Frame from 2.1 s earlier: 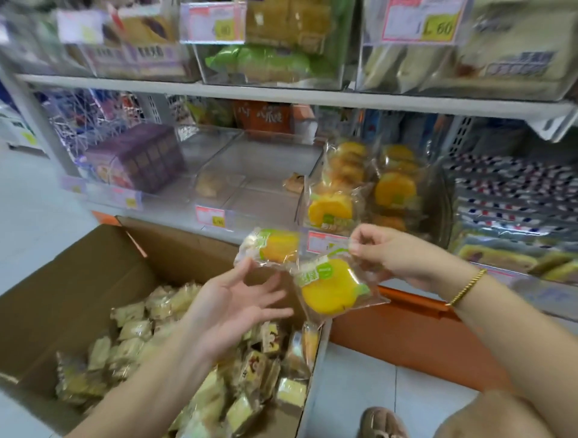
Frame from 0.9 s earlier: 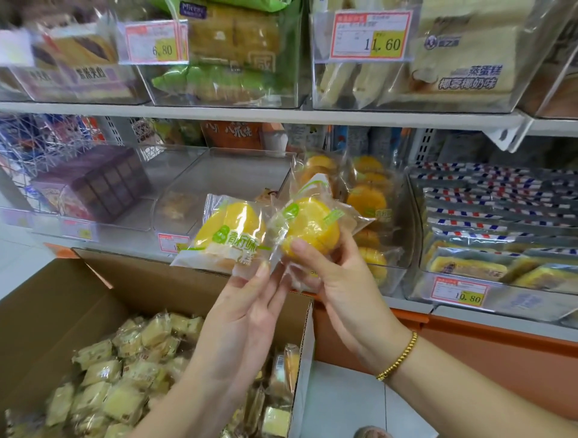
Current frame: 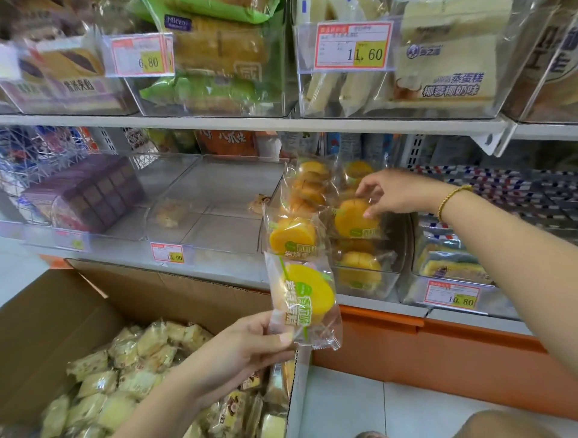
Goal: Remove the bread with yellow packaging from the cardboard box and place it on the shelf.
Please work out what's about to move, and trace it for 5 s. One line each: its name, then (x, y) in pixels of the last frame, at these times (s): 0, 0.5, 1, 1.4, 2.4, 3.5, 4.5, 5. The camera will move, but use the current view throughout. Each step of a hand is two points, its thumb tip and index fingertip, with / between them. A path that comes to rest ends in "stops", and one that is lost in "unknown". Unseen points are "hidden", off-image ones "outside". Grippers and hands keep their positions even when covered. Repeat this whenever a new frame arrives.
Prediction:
round yellow cake in clear wrapper: (304, 296) (313, 298) (362, 241) (367, 233) (351, 246) (372, 243) stops
round yellow cake in clear wrapper: (289, 374) (289, 374) (289, 374) (289, 374) (289, 374) (289, 374) (203, 350) (178, 345)
round yellow cake in clear wrapper: (277, 384) (277, 384) (277, 384) (277, 384) (277, 384) (277, 384) (277, 384) (272, 369)
left hand: (302, 339)/(313, 333) (304, 340)/(307, 340) (370, 276)/(374, 260) (319, 253)/(318, 237) (336, 283)/(333, 234) (175, 397)/(180, 380) (197, 361)/(199, 350) (182, 348)/(172, 342)
right hand: (358, 219)/(354, 200) (365, 225)/(374, 196) (371, 223)/(355, 229) (363, 249)/(350, 208) (365, 271)/(350, 231) (258, 348)/(244, 349) (216, 327)/(217, 340) (257, 387)/(286, 362)

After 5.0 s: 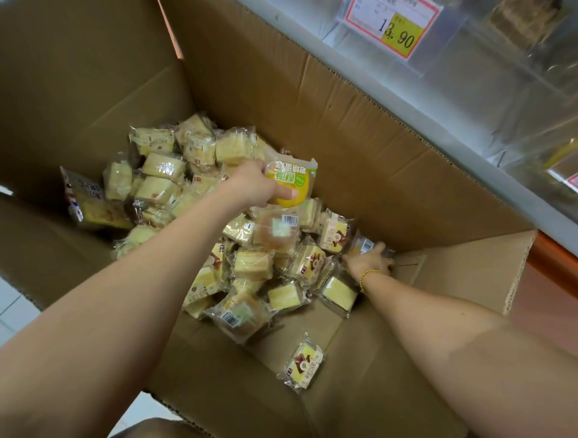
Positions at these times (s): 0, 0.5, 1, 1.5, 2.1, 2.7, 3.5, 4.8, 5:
round yellow cake in clear wrapper: (291, 182) (305, 133) (405, 162) outside hidden hidden outside hidden outside
round yellow cake in clear wrapper: (364, 247) (377, 199) (465, 280) outside hidden hidden hidden outside outside
left hand: (298, 188)/(275, 170) (283, 125)/(316, 149) (394, 163)/(386, 169) outside unknown
right hand: (340, 255)/(376, 245) (398, 201)/(342, 193) (511, 253)/(440, 211) outside/(530, 279) unknown

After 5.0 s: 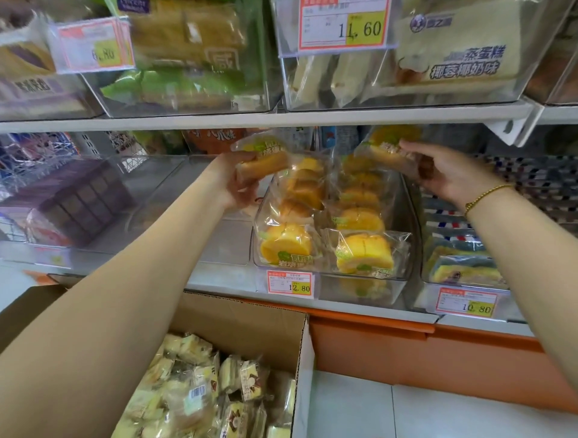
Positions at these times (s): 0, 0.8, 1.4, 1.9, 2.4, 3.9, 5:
round yellow cake in clear wrapper: (262, 155) (303, 142) (315, 146) (311, 145) (309, 150) (309, 158) (309, 158)
round yellow cake in clear wrapper: (393, 146) (377, 139) (371, 148) (375, 146) (370, 154) (369, 159) (369, 159)
round yellow cake in clear wrapper: (191, 399) (191, 399) (191, 399) (191, 399) (191, 399) (191, 399) (185, 429)
left hand: (258, 157)/(259, 158) (295, 158)/(302, 137) (304, 166)/(305, 156) (309, 152)/(299, 143) (298, 164)/(293, 154) (191, 333)/(173, 350) (129, 429)/(135, 412)
right hand: (398, 143)/(396, 147) (382, 147)/(384, 126) (368, 161)/(373, 145) (379, 145)/(394, 133) (372, 163)/(382, 143) (242, 351)/(272, 343) outside/(205, 413)

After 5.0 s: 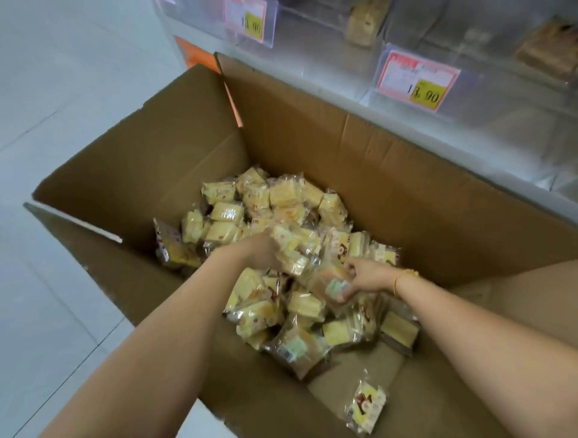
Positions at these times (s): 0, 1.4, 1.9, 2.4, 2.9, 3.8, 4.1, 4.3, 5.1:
round yellow cake in clear wrapper: (330, 284) (246, 262) (252, 260) (219, 261) (272, 230) hidden hidden hidden outside
round yellow cake in clear wrapper: (299, 349) (283, 359) (276, 322) (269, 340) (336, 262) hidden hidden hidden outside
left hand: (282, 261)/(279, 246) (254, 262)/(239, 252) (254, 261)/(237, 252) (224, 261)/(210, 251) (268, 232)/(263, 212) outside outside outside outside
right hand: (339, 302)/(346, 279) (280, 354)/(289, 351) (283, 327)/(293, 320) (272, 350)/(278, 345) (338, 261)/(338, 264) unknown

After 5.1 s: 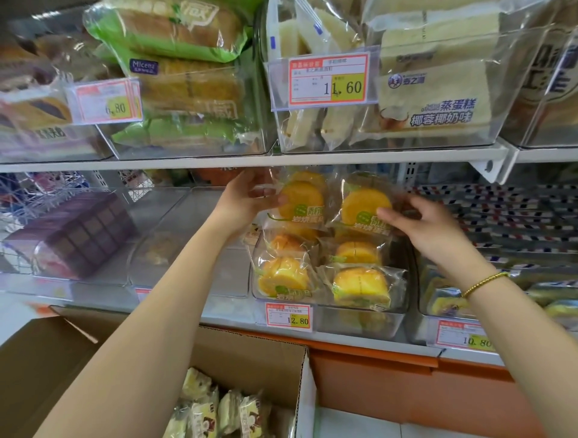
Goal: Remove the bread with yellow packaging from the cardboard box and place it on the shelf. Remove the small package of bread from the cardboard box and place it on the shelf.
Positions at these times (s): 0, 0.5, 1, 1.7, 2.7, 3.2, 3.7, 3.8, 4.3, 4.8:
flat bread packet with blue striped edge: outside outside outside outside outside outside outside outside outside (45, 437)
small pale square bread packet: hidden hidden hidden hidden outside outside outside outside outside (126, 436)
left hand: (285, 201)/(274, 181) (280, 210)/(264, 187) (166, 366)/(149, 377) outside outside outside outside outside outside outside
right hand: (376, 207)/(385, 193) (385, 204)/(410, 198) (219, 382)/(233, 371) outside outside outside (112, 431)/(100, 415) outside/(105, 416) outside/(147, 422) outside/(159, 411)

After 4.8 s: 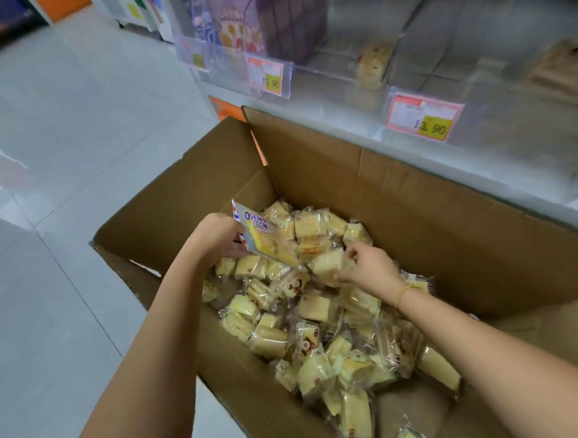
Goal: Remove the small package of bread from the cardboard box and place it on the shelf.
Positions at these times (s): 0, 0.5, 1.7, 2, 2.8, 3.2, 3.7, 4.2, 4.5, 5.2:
flat bread packet with blue striped edge: (265, 235) outside hidden hidden hidden hidden hidden hidden hidden hidden
small pale square bread packet: (331, 266) hidden hidden hidden hidden hidden hidden hidden outside hidden
left hand: (241, 231)/(242, 232) (530, 292)/(516, 249) unknown

